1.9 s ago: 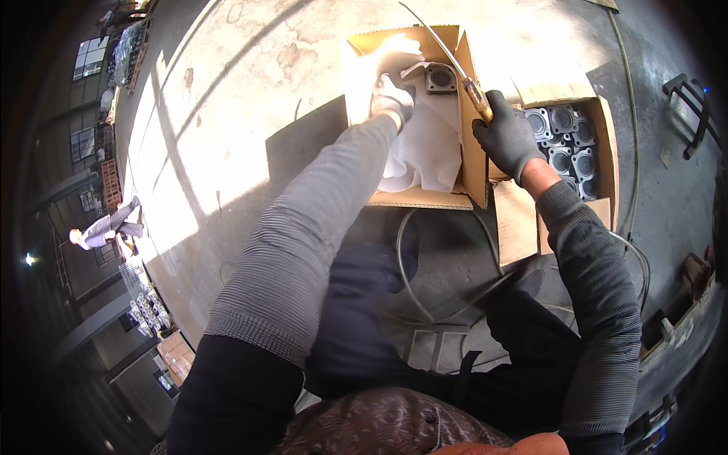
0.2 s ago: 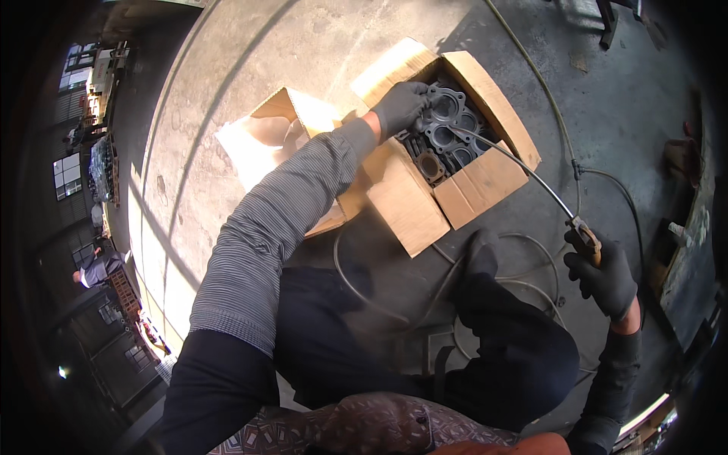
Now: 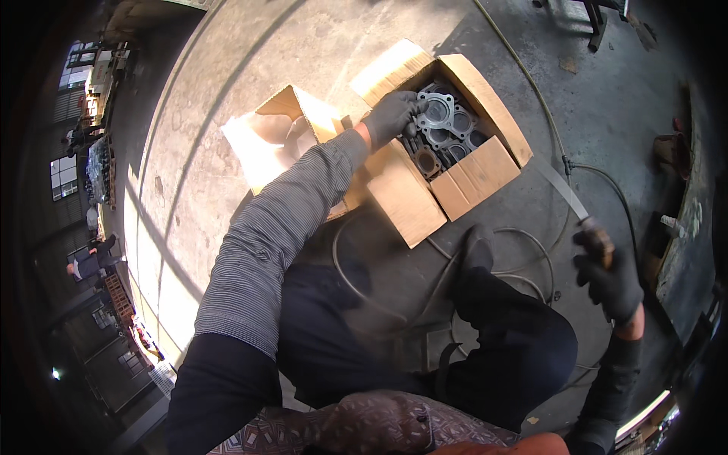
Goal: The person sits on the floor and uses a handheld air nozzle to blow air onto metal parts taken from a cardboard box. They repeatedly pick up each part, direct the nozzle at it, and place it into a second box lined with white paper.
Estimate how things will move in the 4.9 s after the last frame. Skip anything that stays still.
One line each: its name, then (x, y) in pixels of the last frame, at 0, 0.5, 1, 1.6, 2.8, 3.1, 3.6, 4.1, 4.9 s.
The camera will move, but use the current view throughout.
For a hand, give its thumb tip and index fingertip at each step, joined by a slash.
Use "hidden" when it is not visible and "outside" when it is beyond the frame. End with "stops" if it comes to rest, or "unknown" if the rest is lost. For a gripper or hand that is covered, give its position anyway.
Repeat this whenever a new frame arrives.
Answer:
air blow gun with long nozzle: (585, 218) (581, 226) (582, 220) (570, 216) (427, 84) (430, 83) (431, 84) (432, 79) (404, 186)
square metal flange part: (435, 110) (436, 128) (424, 133) hidden (404, 118) (385, 127) (375, 147) (377, 160) (394, 248)
dark metal flange part: hidden hidden hidden hidden hidden hidden hidden (446, 129) (410, 253)
left hand: (431, 104)/(424, 115) (433, 130)/(435, 109) (425, 128)/(421, 119) (417, 105)/(417, 86) (388, 99)/(395, 95) (382, 118)/(381, 104) (370, 140)/(376, 131) (362, 169)/(372, 139) (366, 224)/(401, 215)
right hand: (580, 268)/(575, 246) (591, 258)/(591, 237) (565, 266)/(560, 246) (560, 248)/(557, 235) (442, 99)/(446, 91) (444, 101)/(451, 86) (439, 104)/(450, 88) (435, 110)/(445, 94) (417, 250)/(410, 207)

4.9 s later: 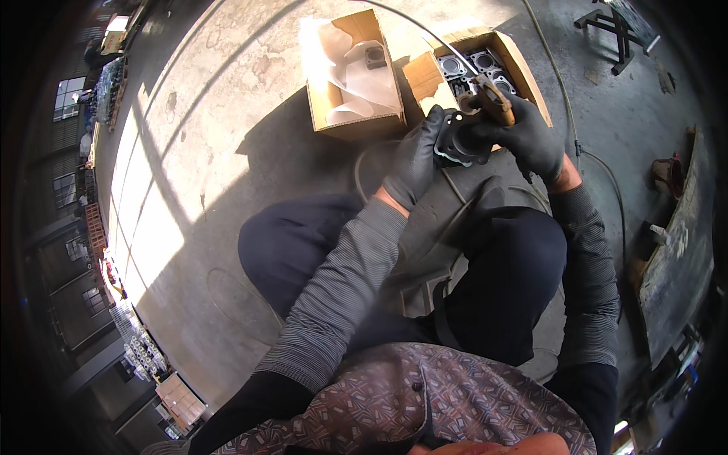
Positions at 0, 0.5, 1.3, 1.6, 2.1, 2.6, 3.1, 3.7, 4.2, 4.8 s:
air blow gun with long nozzle: (480, 80) (552, 108) (565, 114) (496, 102) (460, 110) (581, 239) (568, 234) (578, 146) (565, 144) (565, 151)
square metal flange part: (448, 141) (396, 138) (309, 205) (345, 206) (384, 208) (364, 179) (352, 139) (377, 70) (377, 58) (373, 51)
dark metal flange part: (470, 138) (514, 146) (520, 154) (466, 174) (398, 204) (367, 173) (353, 136) (379, 72) (379, 59) (376, 52)
left hand: (433, 110)/(459, 117) (407, 146)/(384, 95) (281, 204)/(302, 171) (306, 191)/(348, 170) (376, 210)/(385, 174) (356, 179)/(360, 149) (348, 130)/(354, 106) (375, 79)/(375, 81) (377, 55)/(380, 52) (376, 47)/(380, 51)
right hand: (481, 131)/(476, 102) (525, 140)/(525, 124) (535, 151)/(535, 124) (481, 167)/(476, 123) (442, 175)/(444, 135) (582, 296)/(573, 259) (596, 251)/(585, 231) (566, 174)/(565, 153) (554, 167)/(555, 155) (551, 173)/(556, 152)

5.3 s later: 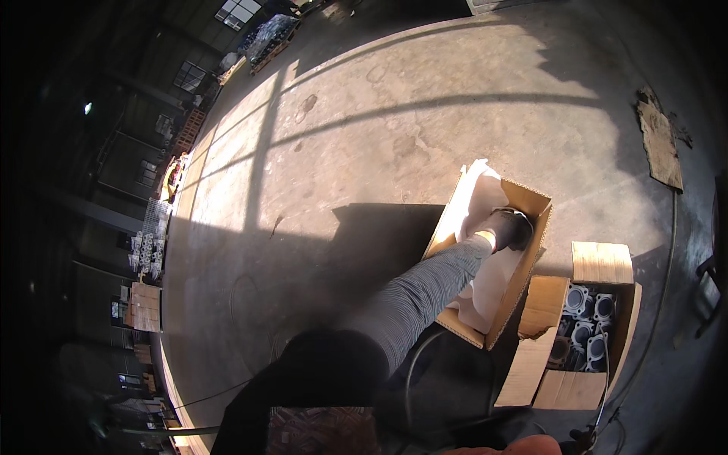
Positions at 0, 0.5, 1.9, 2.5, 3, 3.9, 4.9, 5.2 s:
air blow gun with long nozzle: (594, 430) (595, 435) (584, 443) hidden outside hidden outside hidden
grey metal cylinder block: (576, 298) (576, 298) (579, 294) (521, 378) (473, 412) (446, 436) (451, 425) (445, 422)
left hand: (519, 238)/(519, 236) (508, 247)/(519, 239) (576, 310)/(579, 305) (532, 348)/(528, 376) (480, 393)/(487, 406) (443, 407)/(458, 435) (446, 402)/(461, 415) (447, 399)/(460, 414)
right hand: (563, 445)/(565, 442) (563, 450)/(565, 444) outside/(574, 443) outside outside unknown

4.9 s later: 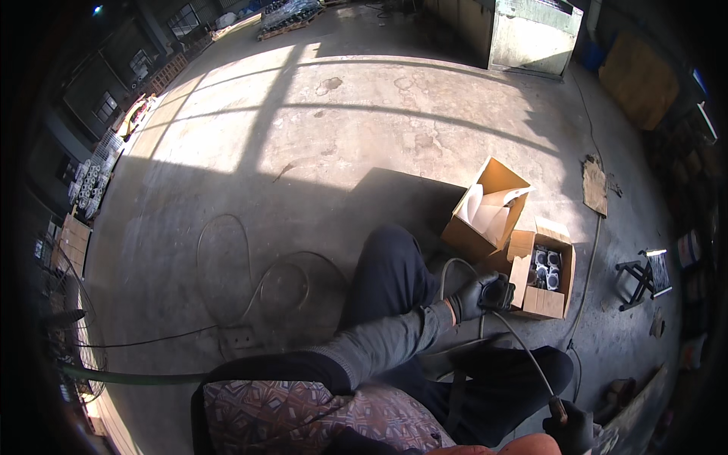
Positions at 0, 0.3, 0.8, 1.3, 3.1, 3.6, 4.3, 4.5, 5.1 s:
air blow gun with long nozzle: (553, 398) (581, 398) (620, 349) (567, 237) (546, 249) (548, 252) (559, 260) (582, 290) (569, 362)
grey metal cylinder block: (496, 293) (491, 293) (500, 249) (521, 210) (510, 199) (506, 202) stops
left hand: (494, 272)/(506, 279) (493, 272)/(504, 279) (499, 241)/(506, 243) (521, 207)/(524, 212) (510, 205)/(512, 204) (497, 214)/(501, 212) (493, 214)/(499, 210) (485, 212)/(493, 204) (526, 294)/(536, 295)
right hand: (559, 416)/(561, 400) (565, 413)/(568, 397) (603, 362)/(610, 347) (561, 258)/(562, 253) (542, 262)/(540, 258) (543, 264)/(541, 260) (553, 275)/(551, 268) (573, 305)/(572, 296) (566, 377)/(566, 366)

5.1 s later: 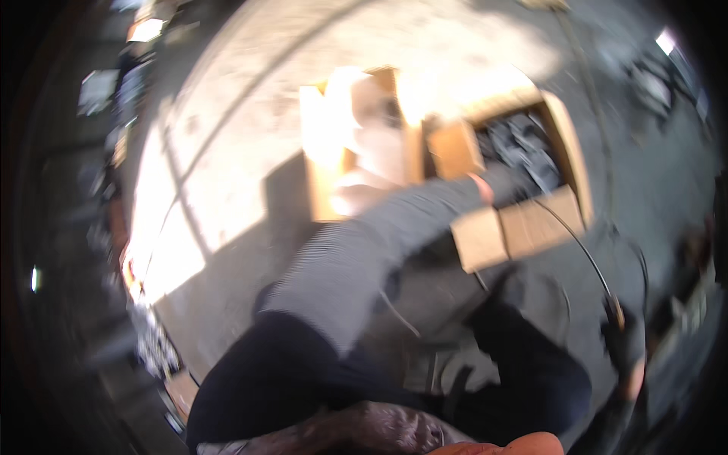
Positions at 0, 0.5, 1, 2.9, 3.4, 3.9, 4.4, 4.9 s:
air blow gun with long nozzle: (612, 298) (613, 291) (614, 287) outside outside (636, 441) (593, 152) (573, 145)
brownish metal cylinder block: hidden hidden hidden (436, 362) (419, 379) (396, 386) (389, 128) (389, 111)
left hand: (516, 200)/(532, 191) (520, 195)/(528, 194) (521, 185)/(521, 182) (448, 289)/(473, 318) (418, 319)/(453, 328) (414, 323)/(437, 327) (402, 124)/(406, 118) (337, 86)/(338, 80)
right hand: (609, 328)/(609, 304) (608, 319)/(607, 307) (608, 303)/(598, 294) outside outside (602, 450)/(624, 428) (584, 204)/(584, 170) (566, 187)/(561, 158)

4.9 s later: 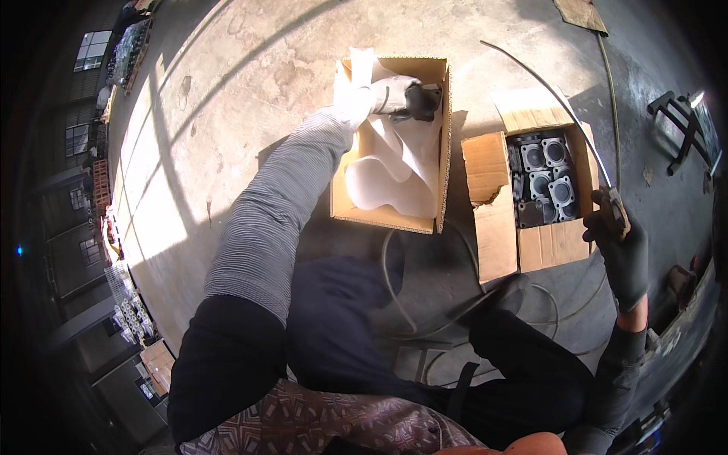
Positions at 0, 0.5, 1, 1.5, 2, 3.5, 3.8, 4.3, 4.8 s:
air blow gun with long nozzle: (611, 191) (595, 193) (593, 198) (588, 201) (587, 201) (601, 321) (594, 321) (609, 340) (614, 424)
grey metal flange part: (562, 192) (562, 192) (562, 192) (562, 192) (562, 192) (555, 185) (551, 171) (565, 173) (555, 267)
left hand: (369, 65)/(369, 57) (436, 102)/(443, 96) (430, 104)/(440, 95) (433, 104)/(433, 98) (425, 107)/(440, 91) (552, 181)/(555, 154) (553, 181)/(553, 155) (564, 178)/(567, 165) (555, 246)/(567, 234)
right hand: (596, 229)/(596, 199) (585, 230)/(584, 199) (580, 235)/(580, 201) (579, 235)/(579, 204) (576, 238)/(578, 211) (592, 343)/(597, 329) (585, 341)/(589, 325) (596, 361)/(601, 341) (586, 439)/(598, 424)

